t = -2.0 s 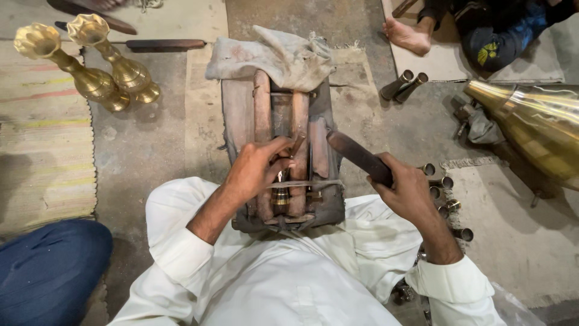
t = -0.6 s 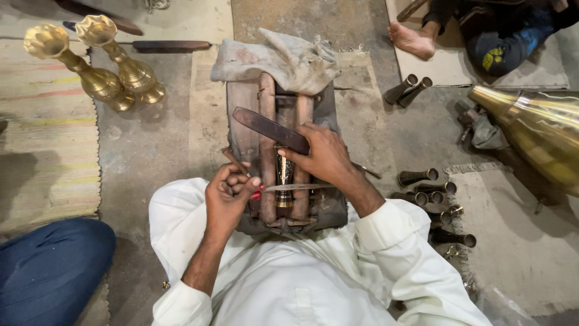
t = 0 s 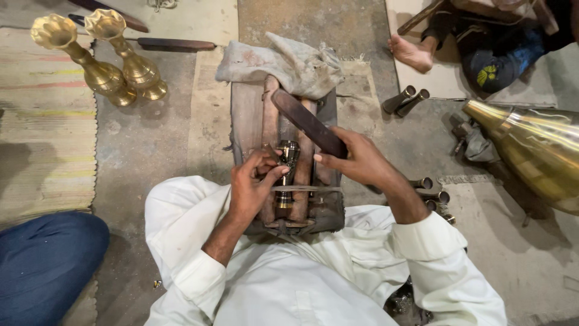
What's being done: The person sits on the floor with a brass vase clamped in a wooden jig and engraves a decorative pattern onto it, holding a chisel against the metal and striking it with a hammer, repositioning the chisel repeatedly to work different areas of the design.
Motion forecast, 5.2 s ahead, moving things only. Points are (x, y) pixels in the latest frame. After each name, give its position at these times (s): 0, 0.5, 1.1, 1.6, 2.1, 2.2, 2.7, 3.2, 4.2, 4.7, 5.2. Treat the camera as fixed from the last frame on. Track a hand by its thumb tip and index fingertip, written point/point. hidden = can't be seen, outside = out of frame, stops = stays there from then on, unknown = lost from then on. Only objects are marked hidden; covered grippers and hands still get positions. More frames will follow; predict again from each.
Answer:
dark wooden striking stick: (324, 138) (369, 140) (384, 161) (382, 178) (358, 136) (369, 138) (368, 147) (369, 153) (385, 163) (378, 162) (344, 154)
thin metal chisel: (273, 158) (288, 153) (306, 164) (279, 161) (275, 156) (273, 159) (272, 157) (292, 169) (315, 160) (314, 158) (285, 160)
left hand: (283, 169)/(275, 154) (291, 169)/(287, 155) (291, 174)/(303, 160) (288, 170)/(282, 154) (289, 172)/(279, 162) (289, 170)/(277, 163) (280, 165)/(269, 156) (293, 175)/(289, 165) (299, 170)/(306, 162) (303, 170)/(305, 161) (291, 179)/(288, 164)
right hand: (317, 159)/(322, 144) (369, 150)/(357, 124) (385, 173)/(387, 152) (380, 189)/(376, 166) (362, 141)/(349, 126) (360, 137)/(346, 125) (367, 160)/(358, 135) (372, 158)/(366, 138) (377, 180)/(383, 162) (368, 175)/(376, 157) (328, 166)/(336, 152)

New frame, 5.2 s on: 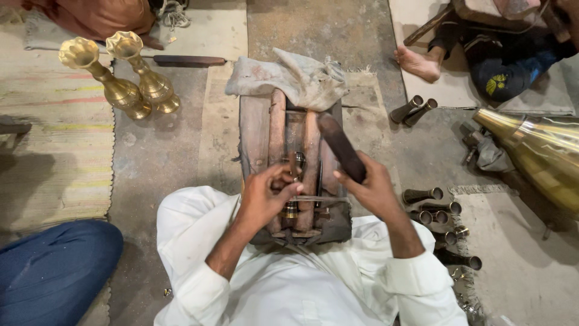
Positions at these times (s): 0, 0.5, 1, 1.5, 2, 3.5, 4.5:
dark wooden striking stick: (351, 163) (308, 156) (313, 151) (321, 156) (315, 155) (360, 162) (319, 151)
thin metal chisel: (293, 169) (285, 198) (293, 197) (301, 199) (294, 202) (279, 170) (270, 186)
small dark engraved brass vase: (292, 186) (294, 182) (299, 182) (305, 185) (300, 184) (286, 186) (286, 186)
left hand: (299, 188)/(296, 173) (298, 206)/(293, 195) (303, 203)/(298, 193) (311, 208)/(305, 198) (306, 211)/(300, 201) (289, 182)/(281, 171) (282, 190)/(271, 182)
right hand: (335, 175)/(343, 161) (290, 163)/(308, 150) (292, 160)/(313, 151) (300, 163)/(322, 158) (296, 164)/(316, 158) (349, 172)/(352, 151) (306, 164)/(313, 141)

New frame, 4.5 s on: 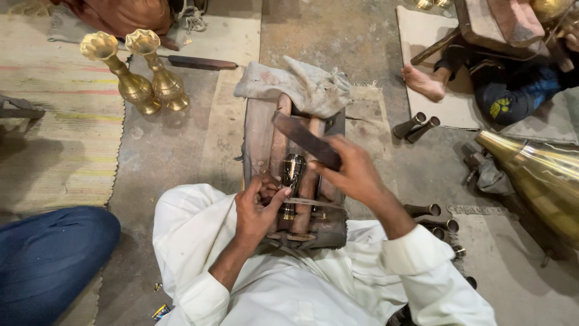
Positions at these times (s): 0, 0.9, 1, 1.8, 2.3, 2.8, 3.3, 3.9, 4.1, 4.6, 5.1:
dark wooden striking stick: (326, 154) (332, 161) (334, 168) (325, 172) (302, 159) (334, 164) (352, 173) (372, 146) (380, 147) (389, 152) (393, 185)
thin metal chisel: (274, 186) (263, 173) (267, 172) (272, 169) (264, 173) (265, 169) (269, 173) (277, 174) (282, 174) (297, 175) (319, 181)
left hand: (286, 190)/(276, 181) (279, 188)/(271, 173) (281, 188)/(275, 173) (286, 185)/(279, 169) (278, 187)/(272, 172) (280, 182)/(271, 169) (287, 181)/(274, 179) (297, 180)/(283, 175) (299, 180)/(287, 173) (300, 183)/(298, 168) (308, 191)/(315, 179)
right hand: (312, 166)/(321, 144) (321, 179)/(329, 171) (322, 184)/(329, 179) (309, 178)/(311, 172) (283, 170)/(303, 157) (327, 182)/(330, 170) (344, 186)/(339, 161) (358, 147)/(338, 129) (370, 150)/(351, 132) (380, 155)/(372, 132) (393, 195)/(389, 170)

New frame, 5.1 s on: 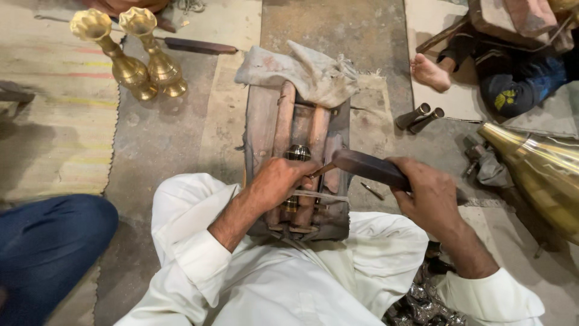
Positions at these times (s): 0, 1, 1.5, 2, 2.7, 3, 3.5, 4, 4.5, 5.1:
dark wooden striking stick: (396, 177) (315, 157) (329, 155) (361, 167) (399, 160) (401, 171) (399, 185) (399, 189) (401, 200) (388, 203)
thin metal chisel: (320, 171) (270, 170) (272, 158) (289, 160) (309, 166) (322, 165) (332, 164) (330, 166) (334, 174) (335, 169)
left hand: (309, 181)/(316, 168) (281, 190)/(276, 175) (283, 175)/(278, 158) (303, 171)/(291, 163) (308, 176)/(310, 158) (309, 173)/(320, 159) (320, 175)/(325, 163) (319, 179)/(326, 165) stops
right hand: (395, 186)/(393, 161) (299, 166)/(315, 150) (315, 170)/(324, 155) (352, 176)/(355, 150) (397, 169)/(396, 142) (396, 182)/(392, 153) (392, 191)/(399, 170) (380, 201)/(390, 185) (378, 203)/(389, 194) (384, 218)/(390, 194)

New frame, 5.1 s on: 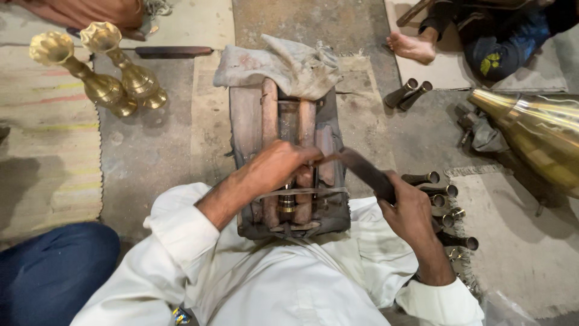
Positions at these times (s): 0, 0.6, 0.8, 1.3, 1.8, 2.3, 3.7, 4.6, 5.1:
dark wooden striking stick: (382, 185) (371, 155) (363, 156) (304, 152) (342, 151) (367, 145) (391, 160) (400, 169) (385, 172)
thin metal chisel: (324, 159) (290, 161) (276, 158) (245, 165) (278, 158) (286, 164) (314, 153) (320, 158) (315, 159)
left hand: (308, 172)/(317, 158) (295, 172)/(285, 161) (287, 166)/(278, 156) (261, 180)/(252, 164) (291, 166)/(279, 155) (296, 168)/(287, 159) (305, 166)/(309, 149) (303, 167)/(314, 155) (304, 170)/(311, 153)
right hand: (380, 200)/(383, 176) (364, 162)/(367, 139) (361, 162)/(356, 139) (282, 164)/(304, 147) (330, 166)/(331, 151) (364, 146)/(350, 126) (390, 167)/(389, 147) (388, 176)/(400, 166) (388, 180)/(391, 156)

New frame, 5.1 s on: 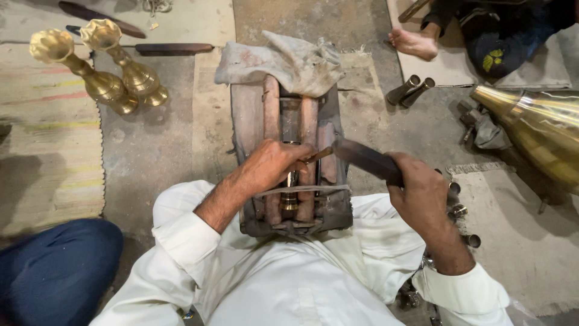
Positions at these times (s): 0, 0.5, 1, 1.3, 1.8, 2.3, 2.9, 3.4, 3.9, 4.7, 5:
dark wooden striking stick: (387, 169) (374, 144) (384, 138) (390, 149) (409, 149) (400, 158) (394, 145) (374, 148) (385, 126) (402, 127) (399, 128)
thin metal chisel: (317, 157) (283, 148) (307, 146) (314, 147) (326, 149) (323, 148) (313, 149) (281, 140) (297, 141) stops
left hand: (305, 168)/(313, 150) (296, 158)/(282, 150) (305, 157)/(301, 145) (309, 158)/(309, 145) (312, 161)/(317, 149) (310, 162)/(317, 146) (303, 163)/(308, 144) (293, 152)/(283, 141) (300, 152)/(293, 138) (297, 154)/(299, 134) (297, 154)/(293, 136)
right hand: (390, 177)/(393, 154) (372, 151)/(374, 128) (383, 147)/(377, 122) (391, 156)/(389, 133) (387, 163)/(398, 152) (380, 164)/(392, 154) (394, 159)/(392, 135) (369, 156)/(365, 133) (381, 132)/(367, 107) (401, 140)/(401, 116) (389, 133)/(380, 111)

